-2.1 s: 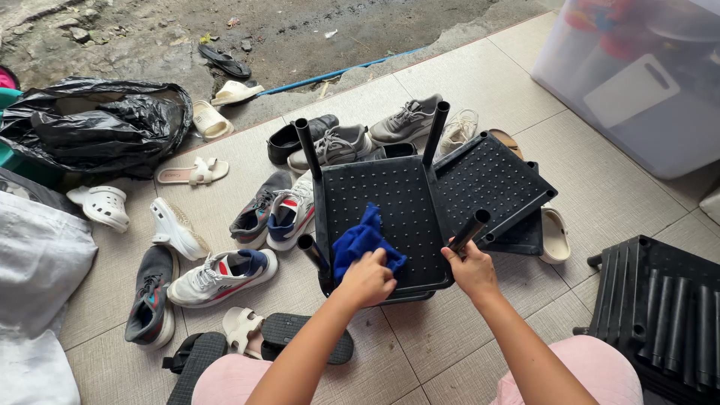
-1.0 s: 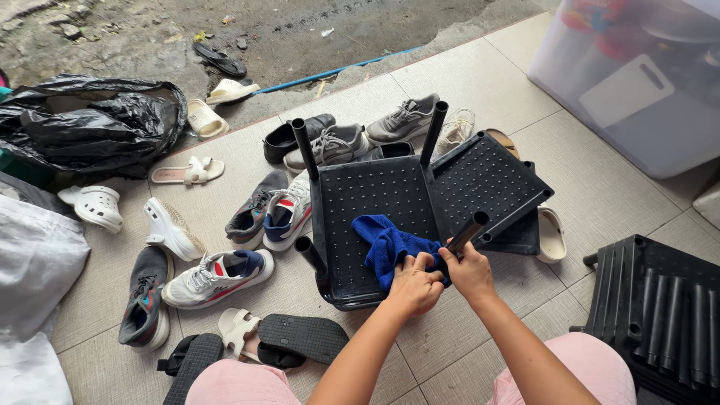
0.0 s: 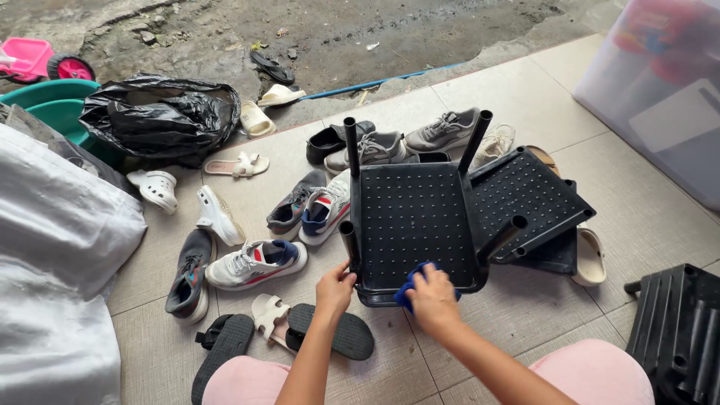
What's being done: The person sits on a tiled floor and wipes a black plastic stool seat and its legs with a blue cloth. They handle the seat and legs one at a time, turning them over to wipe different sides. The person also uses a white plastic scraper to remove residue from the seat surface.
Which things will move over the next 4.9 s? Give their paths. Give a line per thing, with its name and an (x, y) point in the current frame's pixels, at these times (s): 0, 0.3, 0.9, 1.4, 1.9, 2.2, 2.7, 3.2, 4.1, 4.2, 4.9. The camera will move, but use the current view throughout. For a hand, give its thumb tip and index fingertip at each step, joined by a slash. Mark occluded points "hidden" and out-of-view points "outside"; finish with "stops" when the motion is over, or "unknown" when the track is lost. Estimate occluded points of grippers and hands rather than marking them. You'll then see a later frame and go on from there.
blue cloth: (414, 286) (375, 308) (409, 217) (379, 273) (376, 210) (438, 201) (449, 316) (422, 263) (426, 292) stops
black plastic rack with legs: (414, 227) (413, 226) (410, 226) (415, 223) (411, 217) (411, 216) (414, 224) (420, 284) stops
black studded plastic tray: (526, 202) (526, 202) (526, 202) (526, 202) (526, 202) (526, 202) (526, 202) (526, 202) (573, 94) (525, 98) (431, 178)
left hand: (352, 274)/(345, 260) (352, 271)/(343, 253) (364, 264)/(360, 244) (364, 258)/(359, 247) (367, 251)/(360, 245) (365, 254)/(358, 245) (365, 254)/(351, 245) (448, 290)/(438, 264) (412, 227)/(407, 214) (351, 191)/(349, 180) (344, 218)/(338, 203)
right hand: (403, 292)/(411, 269) (372, 300)/(367, 285) (405, 197)/(421, 172) (401, 287)/(388, 285) (372, 245)/(368, 225) (430, 188)/(442, 172) (444, 270)/(450, 286) (512, 251)/(515, 260) (647, 171)/(612, 168) (625, 168)/(596, 170) (536, 199)/(520, 208)

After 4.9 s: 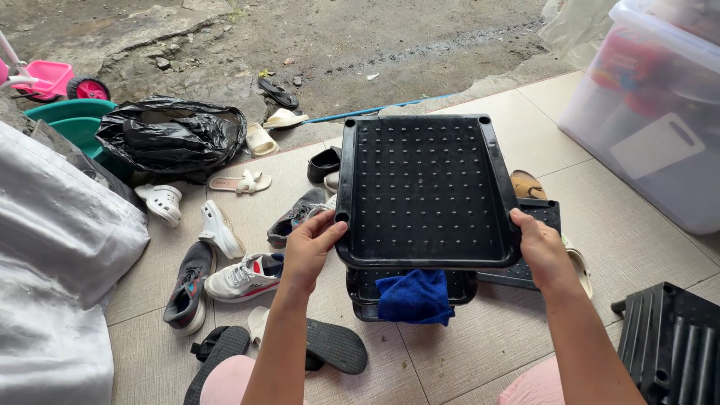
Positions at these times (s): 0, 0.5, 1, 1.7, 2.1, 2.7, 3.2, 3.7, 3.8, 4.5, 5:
left hand: (341, 224)/(336, 211) (344, 227)/(340, 211) (337, 222)/(340, 215) (336, 223)/(336, 213) (335, 221)/(339, 211) (336, 224)/(348, 228) (344, 222)/(360, 232) (329, 140)/(329, 152) (343, 120)/(343, 135) (347, 114)/(361, 131) (348, 118)/(360, 133)
right hand: (519, 209)/(506, 219) (519, 211)/(503, 224) (518, 212)/(508, 242) (523, 216)/(492, 217) (524, 216)/(492, 215) (513, 219)/(490, 215) (516, 210)/(501, 214) (522, 134)/(499, 155) (512, 112)/(490, 135) (485, 111)/(470, 130) (481, 117)/(470, 127)

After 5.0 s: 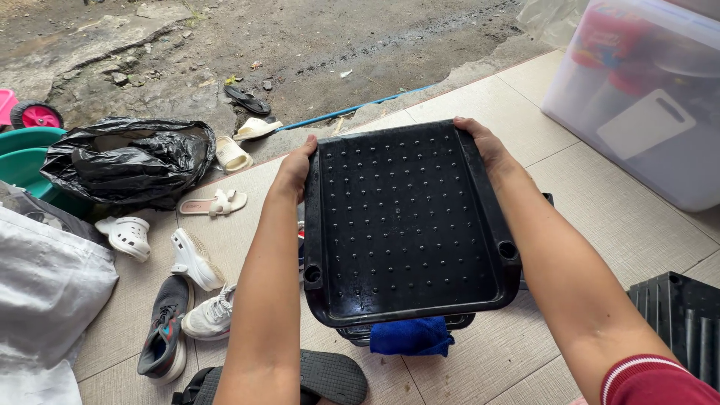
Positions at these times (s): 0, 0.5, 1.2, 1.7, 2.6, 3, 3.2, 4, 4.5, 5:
blue cloth: (411, 336) (411, 336) (411, 336) (411, 336) (411, 336) (379, 335) (445, 324) (393, 307) stops
black plastic rack with legs: (403, 327) (403, 327) (403, 327) (403, 327) (403, 327) (398, 320) (386, 323) (389, 308) stops
black studded plastic tray: (405, 220) (407, 226) (409, 226) (408, 224) (388, 209) stops
left hand: (312, 137)/(328, 151) (317, 139)/(330, 156) (318, 141)/(328, 159) (321, 143)/(325, 161) (280, 264)/(275, 251) (344, 313)/(333, 299) (340, 307)/(337, 296) (354, 322)/(350, 342) (509, 399)/(497, 390) outside
right hand: (458, 121)/(447, 133) (459, 126)/(447, 140) (462, 127)/(449, 141) (460, 126)/(457, 131) (425, 350)/(423, 343) (368, 321)/(358, 316) (438, 303)/(432, 304) (537, 332)/(537, 321) outside outside

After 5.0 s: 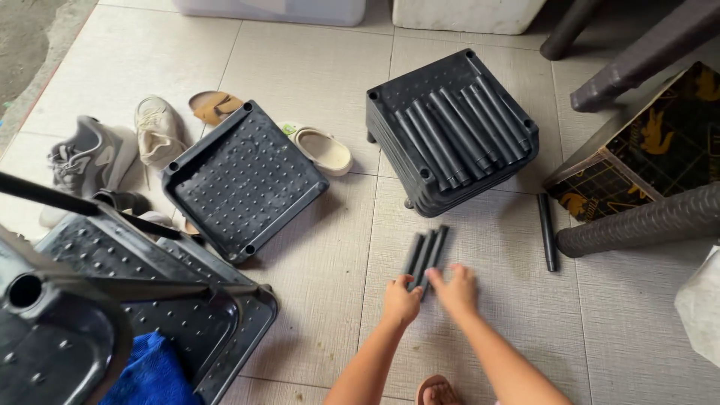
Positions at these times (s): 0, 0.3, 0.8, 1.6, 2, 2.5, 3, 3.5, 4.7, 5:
blue cloth: (146, 373) (146, 373) (146, 373) (146, 373) outside outside hidden hidden hidden hidden
black plastic tube: (412, 259) (355, 272) (358, 278) outside outside outside hidden hidden hidden hidden
black plastic tube: (423, 259) (388, 248) (372, 262) outside outside stops
black plastic tube: (435, 254) (404, 269) (396, 256) outside outside stops
black plastic tube: (547, 232) (553, 230) (404, 253) outside outside stops
left hand: (420, 285)/(409, 277) (389, 287)/(379, 272) (366, 310)/(355, 298) outside outside outside unknown
right hand: (437, 271)/(460, 260) (538, 268)/(548, 255) (382, 286)/(402, 282) outside outside outside unknown

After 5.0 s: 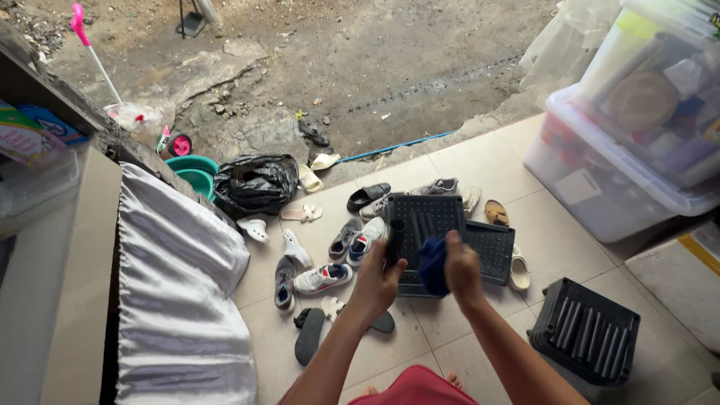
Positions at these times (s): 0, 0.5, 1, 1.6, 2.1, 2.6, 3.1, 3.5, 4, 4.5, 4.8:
blue cloth: (434, 266) (414, 259) (422, 295) (443, 218) (443, 216) (448, 215) (449, 229) (454, 233) (471, 192) (444, 204) (437, 217)
black plastic tube: (395, 245) (382, 315) (393, 194) (390, 199) (390, 194) (393, 206) stops
black plastic tube: (415, 228) (415, 228) (415, 228) (415, 228) (415, 228) (415, 228) (419, 256) (425, 244) (465, 247) (459, 190) (428, 191)
left hand: (404, 265)/(393, 243) (407, 279)/(414, 289) (394, 180)/(396, 191) (396, 202)/(391, 196) (394, 197)/(390, 191) (395, 215)/(388, 212) (429, 251)/(414, 250) (435, 240)/(428, 239) (466, 214)/(463, 223) (466, 211)/(460, 231) (441, 176)/(436, 190)
right hand: (460, 232)/(447, 258) (433, 231)/(420, 236) (422, 283)/(423, 275) (436, 224)/(440, 221) (438, 215)/(442, 216) (446, 214)/(448, 217) (445, 232)/(447, 235) (461, 224)/(450, 234) (462, 177)/(462, 184) (450, 195)/(449, 199) (427, 208)/(425, 207)

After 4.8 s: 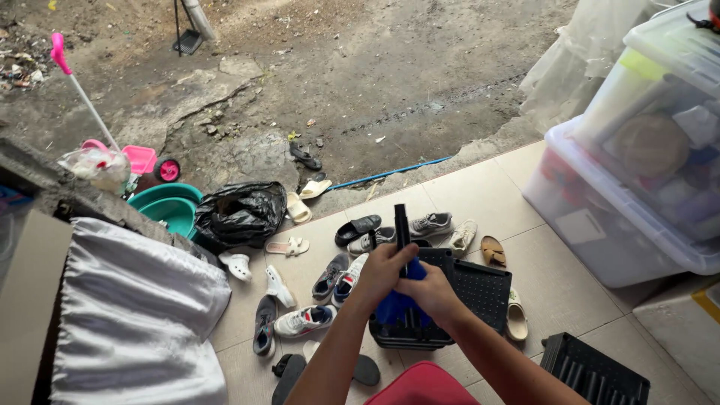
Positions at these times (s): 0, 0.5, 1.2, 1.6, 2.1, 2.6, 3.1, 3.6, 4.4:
blue cloth: (403, 295) (405, 312) (420, 281) (419, 289) (433, 259) (396, 248) (404, 282) (407, 265) (426, 254)
black plastic tube: (404, 245) (377, 238) (391, 281) (406, 275) (420, 301) (377, 208) (381, 223) (392, 271) (409, 281)
left hand: (410, 244)/(406, 255) (390, 251)/(397, 252) (377, 279)/(391, 300) (384, 285)/(397, 300) (405, 293)/(418, 322) (376, 217)/(389, 220) (394, 228)/(396, 236) (398, 268)/(390, 274) (386, 293)/(391, 298)
right hand: (394, 279)/(394, 272) (399, 281)/(401, 286) (413, 263)/(412, 265) (417, 270)/(416, 280) (436, 234)/(435, 247) (388, 242)/(391, 229) (385, 259)/(403, 255) (396, 246)/(407, 222) (450, 228)/(449, 242)

